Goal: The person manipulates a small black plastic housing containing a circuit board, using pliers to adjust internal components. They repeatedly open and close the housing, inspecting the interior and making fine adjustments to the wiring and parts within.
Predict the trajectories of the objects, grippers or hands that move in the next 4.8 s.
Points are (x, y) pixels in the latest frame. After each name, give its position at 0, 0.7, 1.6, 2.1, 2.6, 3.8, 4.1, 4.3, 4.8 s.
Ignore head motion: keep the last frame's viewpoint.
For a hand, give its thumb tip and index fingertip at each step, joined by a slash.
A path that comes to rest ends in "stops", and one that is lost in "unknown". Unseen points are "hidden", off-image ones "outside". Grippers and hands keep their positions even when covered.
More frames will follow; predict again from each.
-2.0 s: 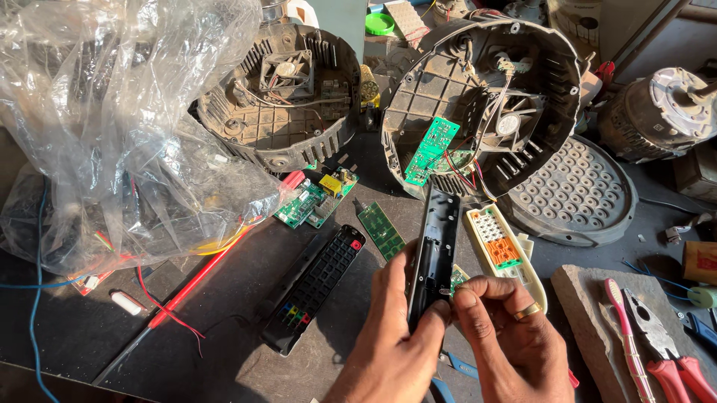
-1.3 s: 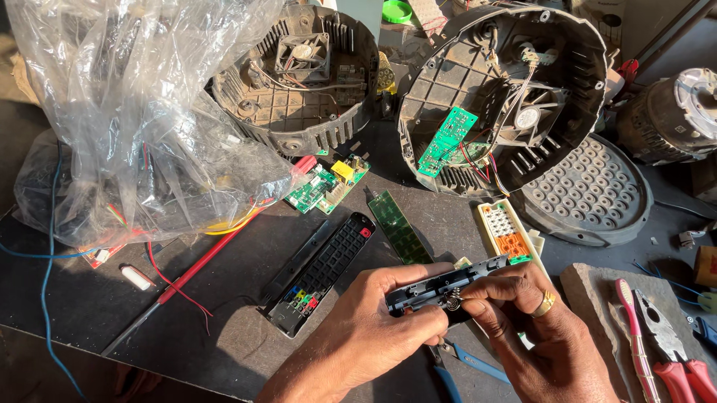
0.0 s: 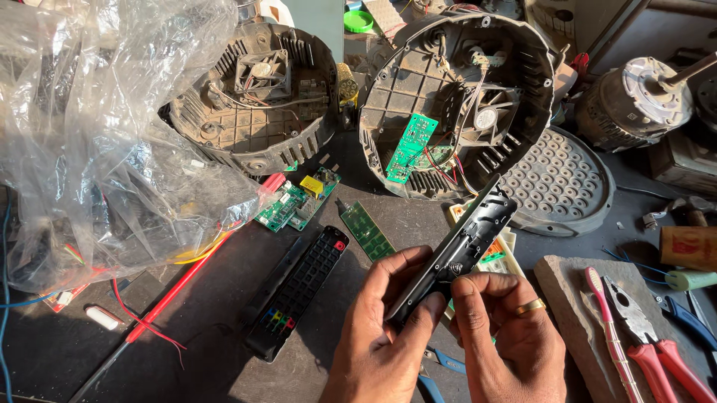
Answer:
black remote back housing: (454, 254) (439, 260) (393, 274) (390, 275) (393, 278) (390, 284) (409, 294) (413, 285) (413, 306)
small metal battery spring: (455, 272) (444, 281) (416, 299) (419, 300) (432, 296) (405, 299) (405, 309) (407, 318) (406, 322)
left hand: (435, 301)/(428, 255) (401, 302)/(413, 258) (364, 267)/(410, 249) (359, 265)/(409, 249) (357, 263)/(411, 249) (387, 290)/(413, 263) (393, 285)/(420, 267) (400, 283)/(427, 273) (401, 284)/(431, 290)
right hand: (462, 293)/(464, 287) (447, 300)/(453, 293) (426, 315)/(431, 308) (430, 314)/(435, 307) (444, 310)/(442, 298) (430, 326)/(429, 301) (410, 336)/(423, 303) (416, 349)/(418, 312) (429, 344)/(419, 321)

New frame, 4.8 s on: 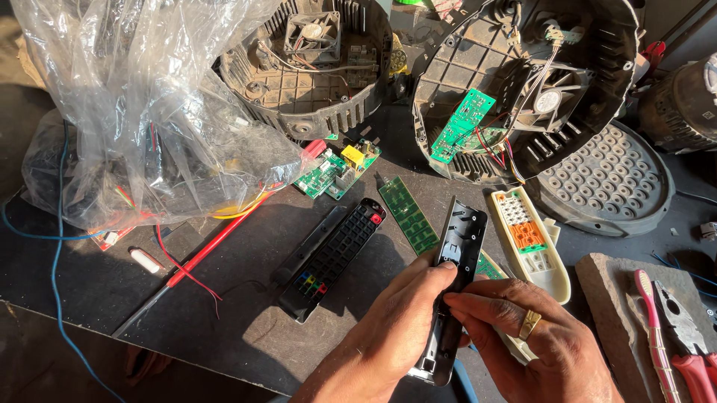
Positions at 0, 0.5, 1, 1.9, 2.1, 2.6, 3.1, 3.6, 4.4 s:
black remote back housing: (453, 285) (447, 286) (450, 294) (452, 315) (454, 322) (454, 323) (448, 292) (443, 282) (467, 274)
small metal battery spring: (444, 301) (442, 304) (440, 312) (439, 316) (443, 319) (451, 313) (446, 301) (452, 282) (460, 286)
left hand: (443, 262)/(472, 272) (432, 316)/(442, 270) (441, 273)/(468, 286) (433, 296)/(449, 301) (441, 289)/(458, 313) (451, 278)/(478, 289) (435, 256)/(456, 255) (434, 255)/(444, 240) (455, 290)/(481, 258)
right hand: (466, 325)/(459, 301) (467, 335)/(474, 309) (454, 336)/(472, 290) (473, 342)/(472, 308) (460, 345)/(459, 315) (470, 319)/(475, 293) (459, 329)/(466, 301) (474, 316)/(479, 290) (663, 367)/(668, 347)

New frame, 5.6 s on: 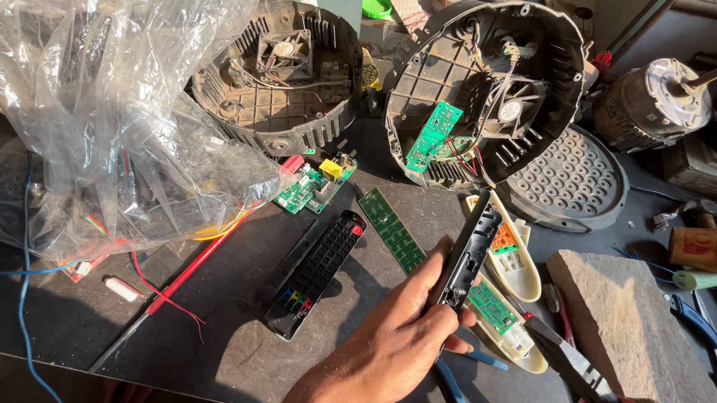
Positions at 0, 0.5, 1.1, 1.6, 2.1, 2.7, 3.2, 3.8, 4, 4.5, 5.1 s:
black remote back housing: (463, 266) (460, 271) (467, 272) (474, 275) (456, 274) (464, 272) (463, 270) (464, 262) (458, 248) (449, 239) (452, 237)
red-handled pliers: (594, 383) (541, 375) (546, 364) (554, 363) (592, 365) (578, 354) (567, 351) (553, 349) (540, 337) (527, 307) (531, 301)
small metal battery spring: (457, 296) (459, 298) (465, 302) (470, 305) (448, 293) (468, 299) (468, 299) (470, 292) hidden hidden hidden
left hand: (449, 307)/(444, 244) (455, 328)/(437, 252) (467, 340)/(439, 241) (454, 340)/(462, 292) (437, 304)/(466, 248) (439, 301)/(455, 247) (441, 300)/(455, 246) (451, 321)/(448, 317) (454, 317)/(450, 312) (440, 277)/(452, 242) (449, 269)/(448, 235)
right hand: (589, 366)/(585, 334) (571, 379)/(564, 346) (585, 383)/(577, 349) (587, 387)/(583, 346) (606, 386)/(617, 343) (588, 370)/(610, 336) (589, 378)/(603, 337) (595, 387)/(599, 362) (587, 377)/(593, 353) (555, 347)/(592, 344) (582, 346)/(608, 325)

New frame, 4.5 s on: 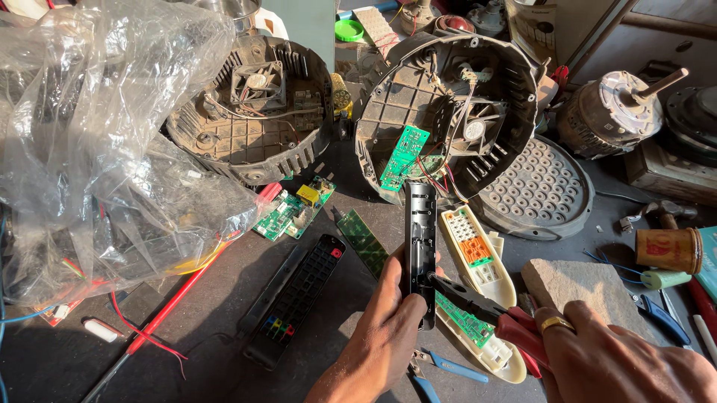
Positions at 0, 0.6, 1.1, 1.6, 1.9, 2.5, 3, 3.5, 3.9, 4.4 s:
black remote back housing: (420, 255) (423, 252) (429, 261) (440, 276) (446, 287) (459, 305) (462, 308) (467, 315) (462, 314) (452, 307)
red-handled pliers: (497, 317) (502, 311) (506, 317) (526, 327) (530, 334) (535, 342) (533, 348) (531, 352) (523, 354) (538, 345)
small metal battery spring: hidden hidden (432, 282) (441, 292) (444, 300) (452, 318) (455, 325) hidden hidden hidden
left hand: (414, 293)/(424, 257) (421, 285)/(420, 250) (426, 287)/(413, 245) (436, 299)/(435, 263) (440, 308)/(450, 273) (450, 325)/(470, 297) (452, 331)/(462, 295) (454, 332)/(466, 294) (450, 328)/(470, 307) (446, 318)/(464, 314)
right hand: (528, 353)/(563, 347) (553, 350)/(577, 327) (563, 358)/(577, 320) (573, 366)/(581, 325) (557, 363)/(572, 316) (563, 362)/(580, 322) (568, 371)/(569, 312) (555, 357)/(580, 316) (557, 363)/(558, 306) (595, 332)/(589, 297)

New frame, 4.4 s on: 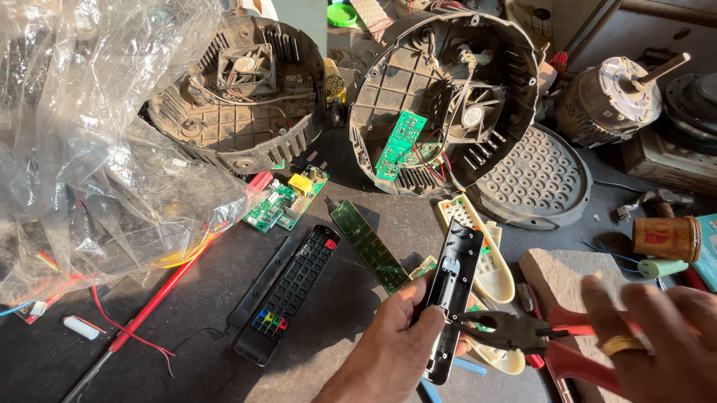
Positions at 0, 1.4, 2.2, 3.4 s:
black remote back housing: (451, 298) (441, 279) stops
red-handled pliers: (538, 335) (617, 306) stops
left hand: (445, 309)/(464, 304) (426, 307)/(425, 282) (427, 305)/(445, 288) (436, 311)/(423, 263)
right hand: (594, 321)/(589, 287) (449, 337)/(443, 307) (451, 342)/(447, 317) (464, 330)/(473, 303)

